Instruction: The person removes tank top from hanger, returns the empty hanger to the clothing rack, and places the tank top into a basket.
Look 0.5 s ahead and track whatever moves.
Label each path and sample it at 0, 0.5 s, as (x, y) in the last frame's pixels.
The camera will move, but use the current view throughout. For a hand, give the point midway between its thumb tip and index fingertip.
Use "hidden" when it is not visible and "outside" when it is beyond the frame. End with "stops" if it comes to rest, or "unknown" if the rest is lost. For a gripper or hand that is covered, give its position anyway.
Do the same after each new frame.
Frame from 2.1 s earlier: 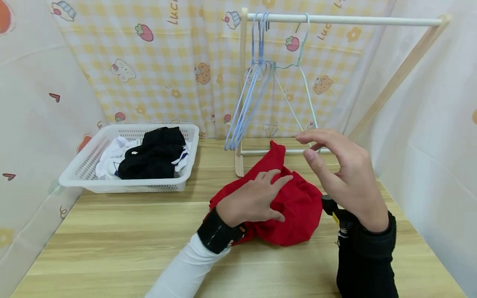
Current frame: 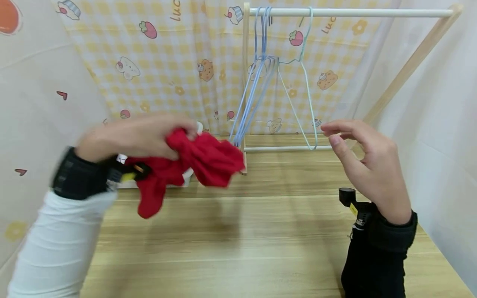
red tank top: (186, 161) (125, 100)
left hand: (180, 152) (111, 83)

